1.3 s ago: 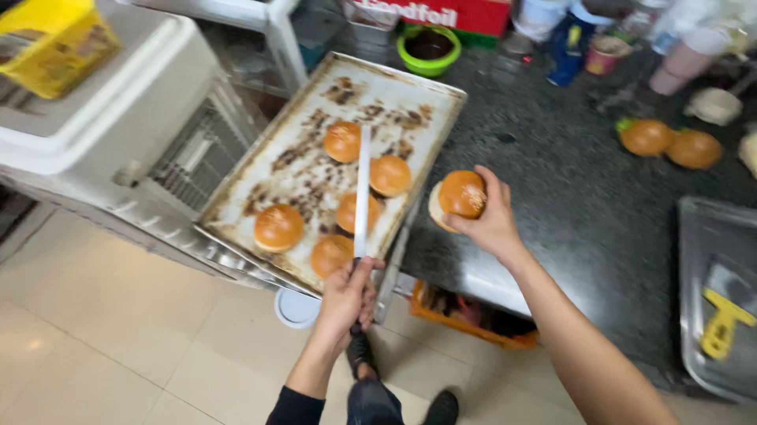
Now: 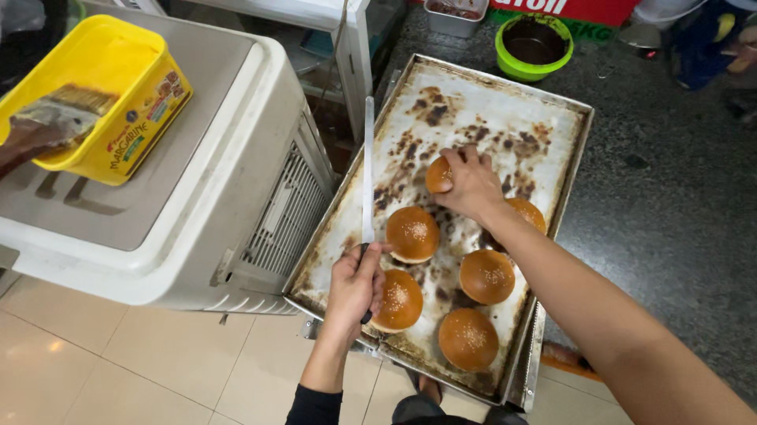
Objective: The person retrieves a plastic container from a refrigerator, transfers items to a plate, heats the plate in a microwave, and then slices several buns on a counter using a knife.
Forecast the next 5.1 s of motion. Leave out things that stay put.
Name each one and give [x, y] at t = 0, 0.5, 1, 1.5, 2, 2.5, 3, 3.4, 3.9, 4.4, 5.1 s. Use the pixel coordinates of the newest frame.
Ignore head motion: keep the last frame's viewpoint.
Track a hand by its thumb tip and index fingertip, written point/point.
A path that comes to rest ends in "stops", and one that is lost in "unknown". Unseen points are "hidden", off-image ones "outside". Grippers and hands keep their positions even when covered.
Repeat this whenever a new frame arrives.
long bread knife: [368, 201] [551, 235] [652, 352] [658, 358] [659, 360] [666, 369] [668, 372] [666, 371] [671, 379] [686, 398] [704, 401]
sesame burger bun: [445, 176] [658, 265] [742, 360] [722, 365] [717, 364] [718, 364] [715, 358] [716, 361] [715, 361] [718, 362] [721, 361]
left hand: [376, 245]/[392, 251] [548, 291]/[556, 300] [657, 406]/[662, 416] [670, 404]/[681, 415] [671, 403]/[683, 415] [683, 411]/outside [684, 418]/outside [681, 413]/outside [687, 421]/outside outside outside
right hand: [434, 203]/[443, 151] [629, 287]/[635, 227] [697, 363]/[731, 314] [685, 364]/[706, 320] [677, 360]/[698, 316] [678, 359]/[697, 317] [676, 351]/[698, 311] [679, 353]/[695, 314] [682, 355]/[698, 316] stops

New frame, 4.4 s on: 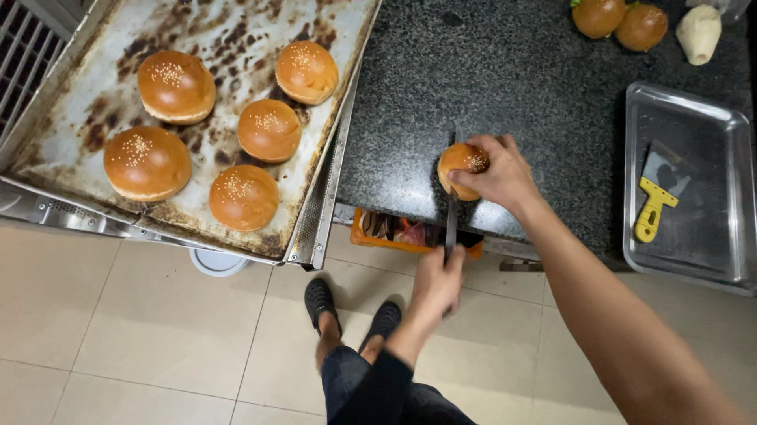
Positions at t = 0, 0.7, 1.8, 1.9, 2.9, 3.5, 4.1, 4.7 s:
long bread knife: [452, 217] [464, 216] [468, 239] [469, 234] [215, 103] outside [443, 36] [496, 87]
sesame burger bun: [462, 171] [465, 170] [468, 176] [469, 178] [381, 65] outside outside hidden
left hand: [460, 250]/[460, 268] [472, 246]/[473, 269] [469, 273]/[467, 293] [469, 271]/[469, 288] [236, 176]/[259, 182] [114, 61]/[145, 75] [408, 69]/[402, 66] [518, 130]/[504, 98]
right hand: [452, 178]/[471, 143] [453, 180]/[473, 145] [454, 183]/[475, 150] [455, 185]/[477, 151] [365, 103]/[402, 37] [179, 37]/outside [508, 88]/[502, 101] [753, 356]/[725, 347]

